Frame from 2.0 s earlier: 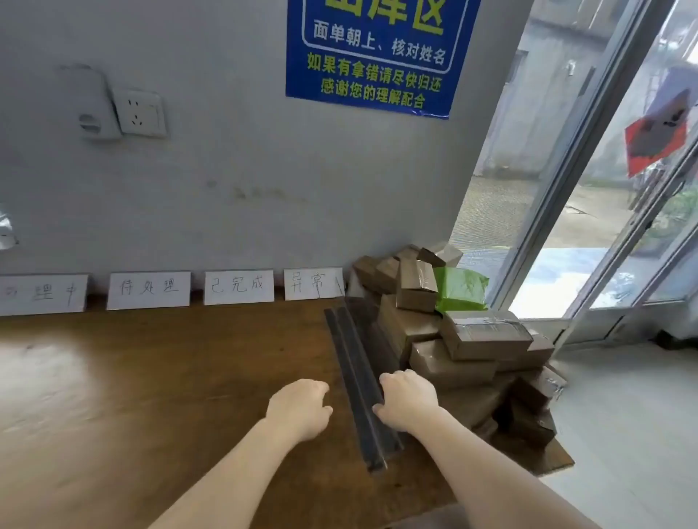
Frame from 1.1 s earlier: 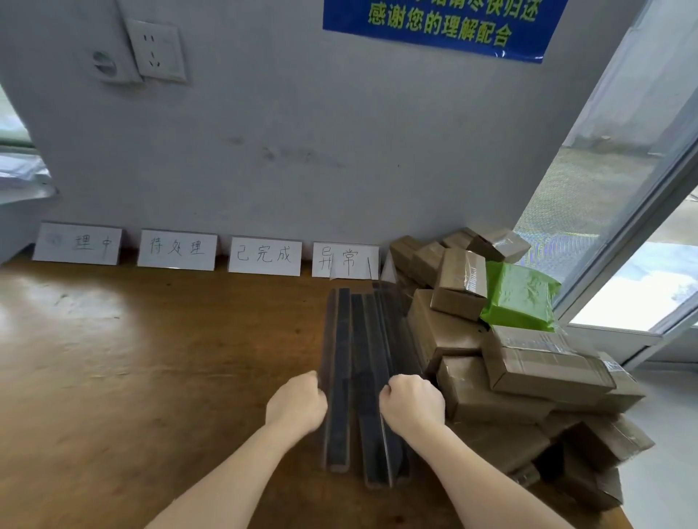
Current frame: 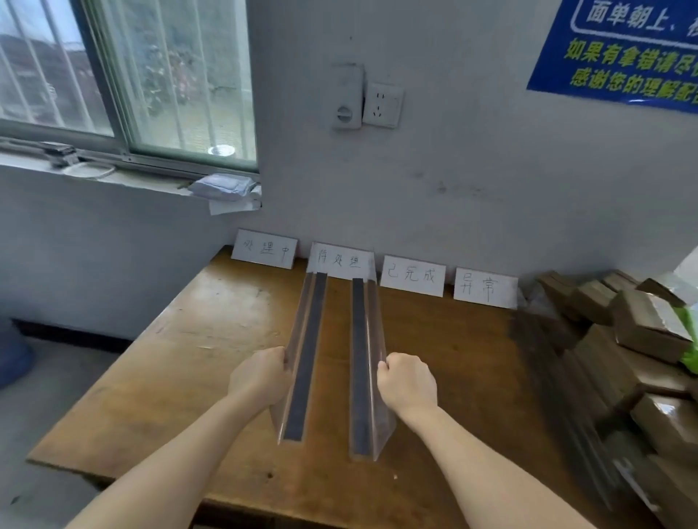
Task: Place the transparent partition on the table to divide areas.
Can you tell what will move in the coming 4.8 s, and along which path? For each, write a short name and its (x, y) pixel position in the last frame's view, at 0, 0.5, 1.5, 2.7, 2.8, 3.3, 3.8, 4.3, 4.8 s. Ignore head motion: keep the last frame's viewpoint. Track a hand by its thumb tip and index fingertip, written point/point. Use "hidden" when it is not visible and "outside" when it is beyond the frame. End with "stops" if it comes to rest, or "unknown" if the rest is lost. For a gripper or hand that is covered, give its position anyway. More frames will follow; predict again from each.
clear partition with black strip: (302, 354) (251, 333) (175, 319) (179, 323) (178, 323) (180, 324) (182, 324) (184, 320) (191, 301)
clear partition with black strip: (366, 362) (310, 341) (250, 330) (253, 332) (252, 332) (251, 332) (254, 333) (253, 332) (260, 327)
left hand: (285, 356)/(289, 360) (229, 337)/(233, 332) (129, 322)/(140, 327) (125, 326)/(136, 325) (123, 326)/(133, 327) (128, 324)/(132, 326) (139, 319)/(138, 306) (156, 309)/(156, 288) (203, 291)/(202, 280)
right hand: (386, 356)/(388, 377) (327, 334)/(326, 348) (251, 341)/(254, 344) (247, 342)/(253, 340) (247, 342)/(250, 341) (252, 342)/(251, 344) (238, 337)/(257, 337) (238, 320)/(265, 317) (271, 315)/(291, 298)

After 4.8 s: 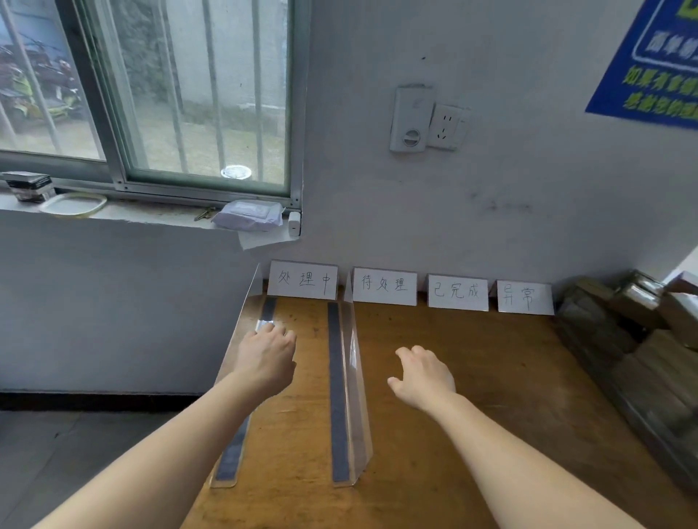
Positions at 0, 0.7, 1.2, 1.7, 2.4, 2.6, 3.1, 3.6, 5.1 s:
clear partition with black strip: hidden hidden hidden (689, 408) (671, 401) (677, 412) (637, 420) (546, 420) (511, 397)
clear partition with black strip: hidden hidden hidden outside (692, 406) (689, 413) (664, 420) (597, 417) (572, 397)
left hand: (298, 352)/(291, 339) (464, 356)/(462, 338) (617, 406)/(602, 383) (681, 405)/(664, 389) (675, 423)/(651, 407) (659, 409)/(634, 388) (613, 418)/(586, 391) (523, 415)/(501, 391) (487, 396)/(479, 391)
right hand: (387, 371)/(396, 346) (570, 407)/(578, 381) outside outside outside outside outside/(690, 440) (632, 434)/(619, 427) (603, 423)/(598, 404)

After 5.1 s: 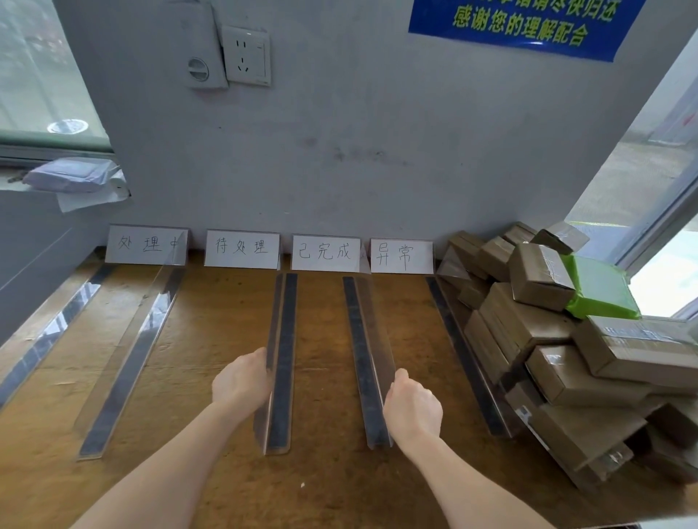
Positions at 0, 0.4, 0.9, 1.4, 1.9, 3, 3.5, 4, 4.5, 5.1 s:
clear partition with black strip: (368, 358) (373, 358) (373, 355) (375, 355) (376, 355) (380, 355) (380, 354) (387, 338) (386, 347) (387, 348)
left hand: (265, 361)/(267, 355) (264, 360)/(268, 360) (263, 359)/(265, 359) (258, 371)/(264, 356) (252, 370)/(259, 359) (290, 352)/(283, 322) (339, 350)/(339, 320) (404, 355)/(393, 345) (406, 367)/(398, 357) (415, 371)/(401, 359)
right hand: (388, 384)/(394, 364) (392, 385)/(396, 367) (389, 385)/(395, 370) (395, 385)/(400, 361) (395, 384)/(401, 361) (394, 368)/(409, 345) (396, 381)/(402, 360) (408, 406)/(406, 397) (407, 404)/(404, 398) (431, 401)/(432, 400)

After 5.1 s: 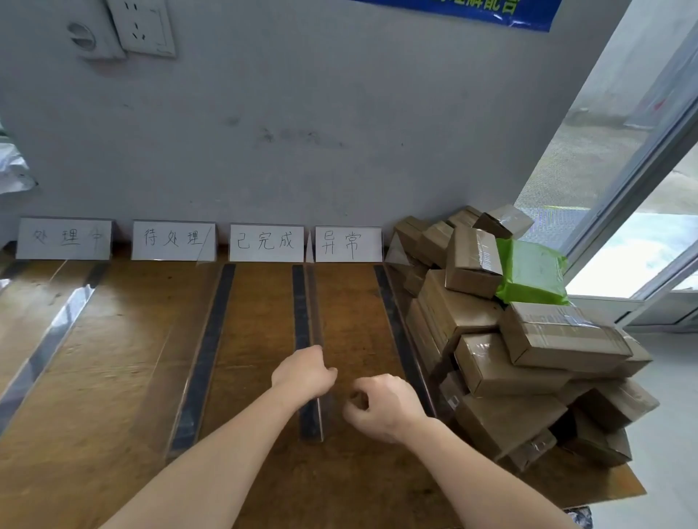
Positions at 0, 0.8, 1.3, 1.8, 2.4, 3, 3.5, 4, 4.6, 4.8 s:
left hand: (334, 366)/(324, 354) (325, 368)/(321, 350) (323, 367)/(325, 363) (319, 366)/(322, 364) (315, 374)/(321, 358) (329, 369)/(322, 349) (319, 367)/(322, 362) (332, 364)/(324, 358) (335, 350)/(317, 331) (335, 338)/(321, 315)
right hand: (341, 399)/(346, 396) (429, 373)/(423, 344) (432, 376)/(430, 354) (441, 368)/(436, 342) (440, 374)/(436, 342) (446, 373)/(439, 340) (447, 378)/(438, 339) (448, 377)/(440, 344) (428, 366)/(428, 338) (424, 353)/(425, 331)

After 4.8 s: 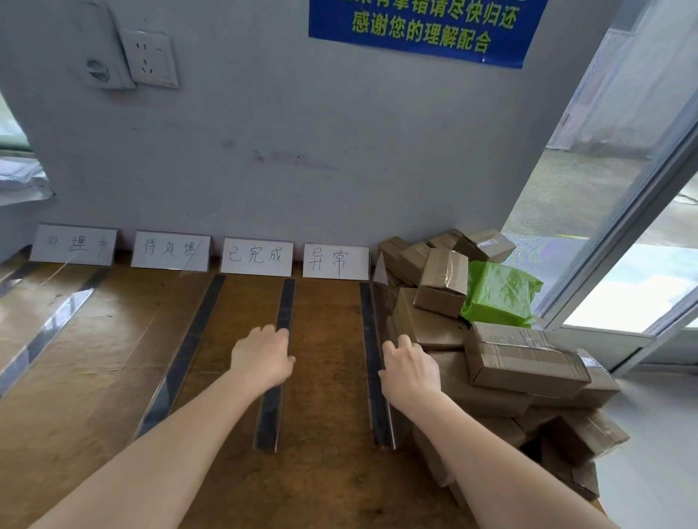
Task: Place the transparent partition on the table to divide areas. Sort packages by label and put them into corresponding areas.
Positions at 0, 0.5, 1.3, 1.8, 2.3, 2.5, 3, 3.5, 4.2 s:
cardboard box with yellow note: (471, 388) (471, 388) (471, 388) (475, 388) (492, 373) (491, 360) (453, 325) (420, 328) (253, 351)
cardboard box with green note: (525, 360) (525, 360) (525, 360) (550, 342) (562, 326) (594, 314) (554, 298) (511, 302) (337, 312)
left hand: (296, 348)/(287, 326) (345, 313)/(343, 289) (472, 400)/(452, 359) (488, 426)/(455, 361) (506, 394)/(487, 361) (497, 371)/(487, 336) (452, 312)/(447, 309) (410, 312)/(421, 317) (239, 357)/(233, 347)
right hand: (382, 368)/(386, 347) (426, 339)/(428, 319) (530, 398)/(519, 324) (533, 373)/(544, 327) (539, 355)/(559, 311) (566, 325)/(574, 299) (558, 302)/(520, 298) (495, 316)/(492, 302) (340, 327)/(348, 310)

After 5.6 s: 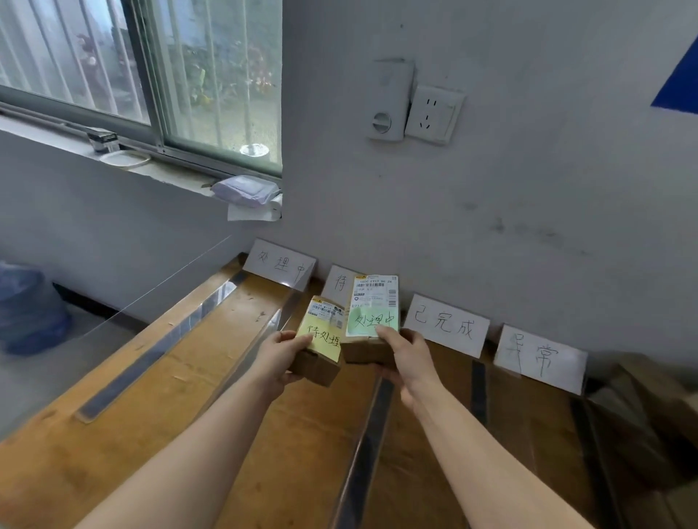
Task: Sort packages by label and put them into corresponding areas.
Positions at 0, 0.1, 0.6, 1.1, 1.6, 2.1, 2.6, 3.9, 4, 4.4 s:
cardboard box with yellow note: (321, 338) (320, 334) (319, 324) (313, 310) stops
cardboard box with green note: (372, 316) (369, 312) (363, 301) (362, 301) (357, 302) (309, 302) (251, 295) (272, 290) (272, 290) (266, 282)
left hand: (313, 339)/(303, 337) (313, 334)/(302, 334) (307, 323)/(296, 318) (324, 335)/(313, 308) (319, 324)/(317, 306) (292, 318)/(299, 305) (233, 304)/(235, 293) (256, 302)/(255, 290) (256, 302)/(255, 290) (254, 291)/(255, 277)
right hand: (374, 325)/(389, 325) (371, 321)/(386, 321) (366, 310)/(377, 312) (364, 308)/(374, 311) (359, 310)/(370, 313) (312, 320)/(322, 314) (254, 317)/(272, 306) (262, 304)/(283, 300) (262, 304)/(285, 299) (257, 289)/(276, 280)

